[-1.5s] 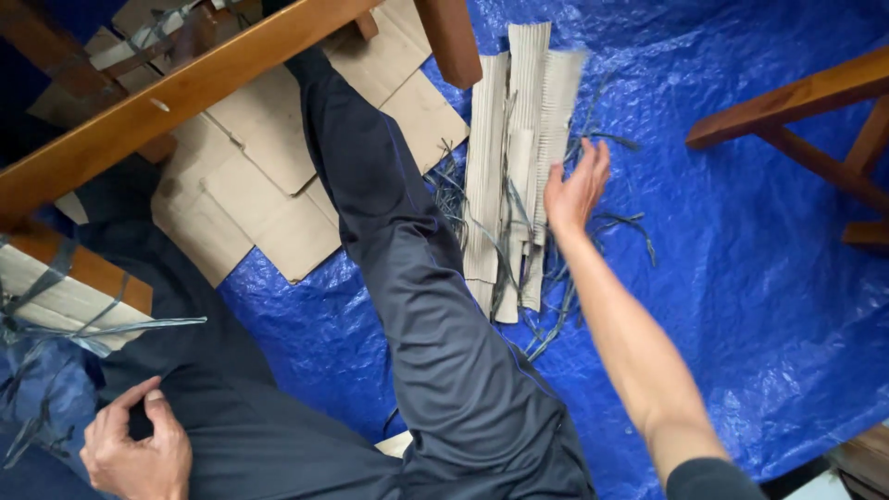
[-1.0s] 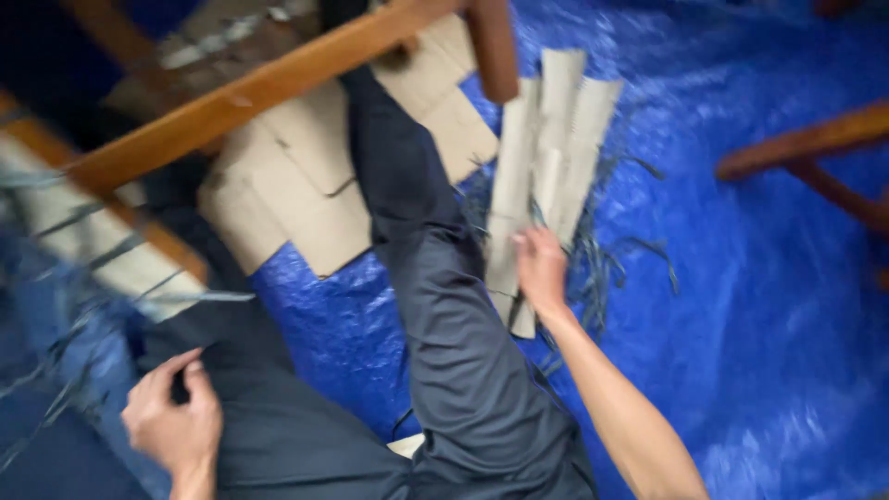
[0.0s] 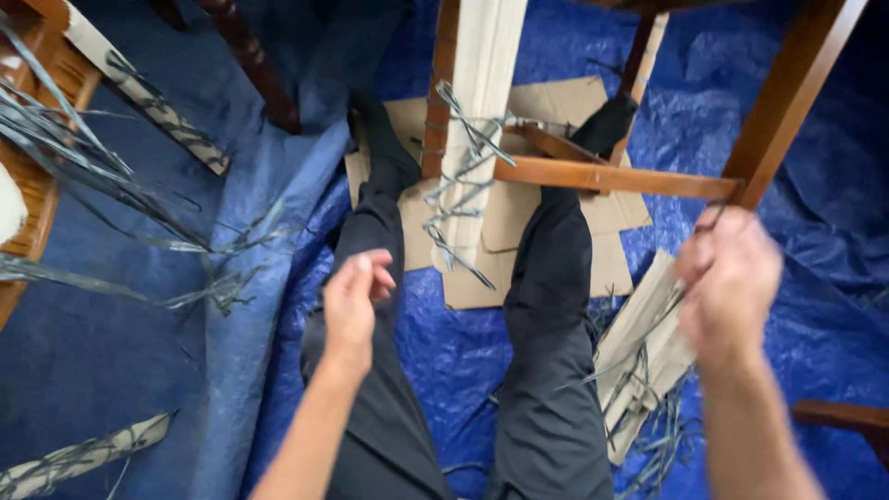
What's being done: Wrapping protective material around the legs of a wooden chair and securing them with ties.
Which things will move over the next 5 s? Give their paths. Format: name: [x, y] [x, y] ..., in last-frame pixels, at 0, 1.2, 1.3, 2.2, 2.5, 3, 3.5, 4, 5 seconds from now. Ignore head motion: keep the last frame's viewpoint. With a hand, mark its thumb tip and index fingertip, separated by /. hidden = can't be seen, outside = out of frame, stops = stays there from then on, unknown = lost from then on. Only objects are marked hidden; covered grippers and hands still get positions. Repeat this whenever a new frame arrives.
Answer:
grey plastic tie: [672, 306] [536, 80] [526, 80] [522, 58] [483, 64] [485, 71] [495, 70] [469, 65] [486, 60]
left hand: [370, 256]/[391, 256] [423, 59]/[420, 70] [424, 65]/[420, 75] [538, 42]/[513, 36] [461, 35]/[476, 26] [479, 37]/[481, 82] [446, 40]/[454, 52] [441, 63]/[445, 66] [481, 62]/[470, 56]
right hand: [713, 216]/[697, 229] [570, 99]/[547, 80] [552, 93]/[534, 78] [495, 84]/[498, 88] [490, 57]/[486, 62] [497, 70]/[492, 50] [526, 79]/[530, 74] [490, 21]/[498, 34] [486, 60]/[492, 45]

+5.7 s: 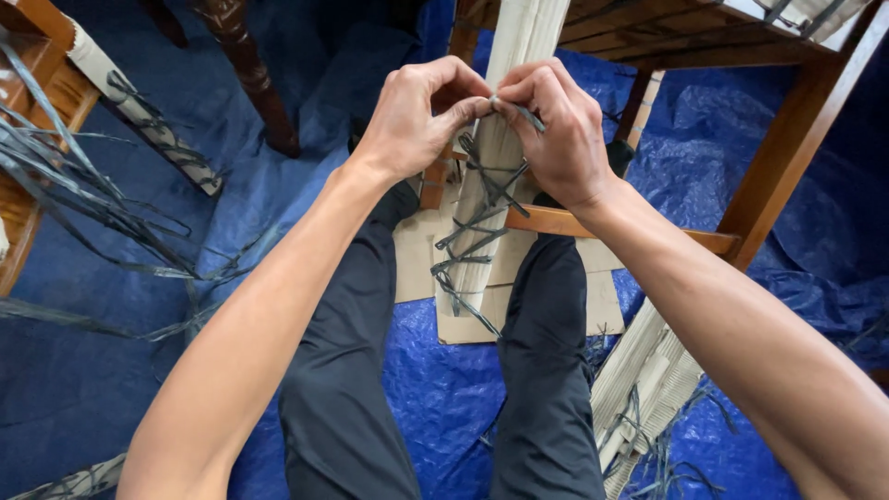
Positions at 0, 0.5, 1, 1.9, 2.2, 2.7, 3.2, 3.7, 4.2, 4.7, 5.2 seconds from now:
grey plastic tie: [495, 106] [503, 114] [516, 78] stops
grey plastic tie: hidden hidden [690, 414] [668, 421] [693, 446] [652, 432] [445, 454] [635, 133] [586, 92] [531, 47] [547, 19]
left hand: [488, 102]/[485, 94] [458, 94]/[455, 94] [354, 279]/[334, 249] [346, 280]/[325, 251] [344, 278]/[322, 250] [443, 360]/[449, 358] [401, 391]/[417, 409] [355, 255]/[368, 259] [498, 57]/[505, 36] [456, 31]/[445, 39] [514, 6]/[474, 5]
right hand: [500, 102]/[513, 95] [533, 135]/[539, 128] [572, 427]/[580, 407] [653, 451]/[658, 457] [700, 475]/[686, 466] [644, 464]/[629, 468] [480, 478]/[467, 483] [654, 161]/[634, 166] [554, 74]/[543, 59] [589, 62]/[571, 32] [569, 18]/[558, 7]

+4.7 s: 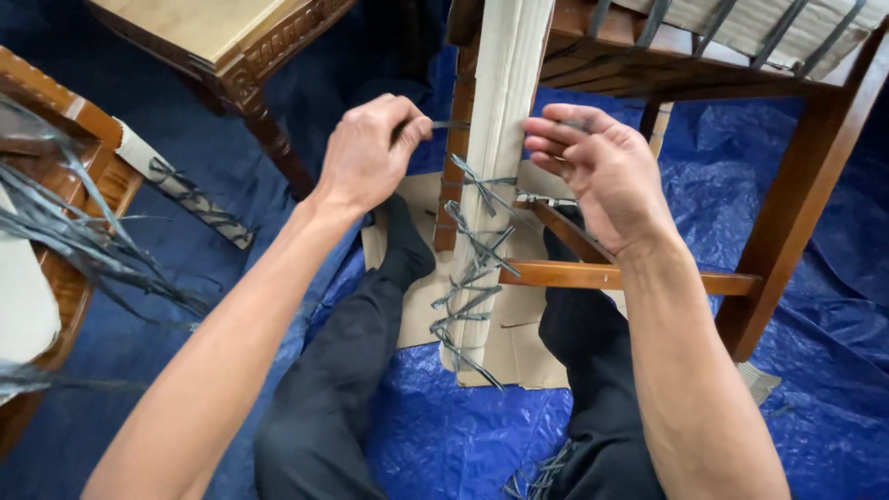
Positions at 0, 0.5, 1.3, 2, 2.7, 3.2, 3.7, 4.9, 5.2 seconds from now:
grey plastic tie: [507, 126] [514, 110] [484, 118] [492, 116] [494, 100] [467, 90] [480, 99] [493, 97] [498, 96]
left hand: [428, 121]/[420, 127] [472, 107]/[433, 109] [498, 58]/[492, 69] [489, 88]/[495, 120] [460, 90]/[465, 117] [479, 90]/[459, 93] [477, 113]/[460, 113] [481, 88]/[486, 66] [490, 88]/[500, 79]
right hand: [568, 139]/[547, 110] [536, 108]/[523, 98] [493, 124]/[491, 125] [493, 119]/[491, 103] [535, 92]/[536, 104] [485, 87]/[490, 88] [481, 90]/[493, 91] [497, 91]/[510, 92] [499, 92]/[515, 99]

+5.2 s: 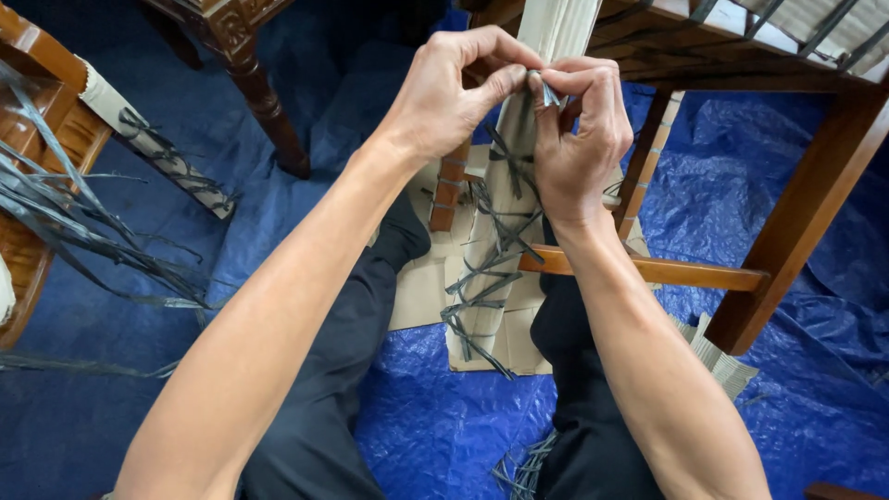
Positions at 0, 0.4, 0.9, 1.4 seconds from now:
grey plastic tie: [538, 81] [533, 86] [529, 94] [537, 102]
left hand: [526, 71]/[537, 62] [522, 69]/[515, 67] [512, 62]/[493, 66] [461, 110]/[456, 99]
right hand: [536, 77]/[553, 85] [531, 90]/[550, 98] [535, 104]/[554, 115] [594, 138]/[610, 126]

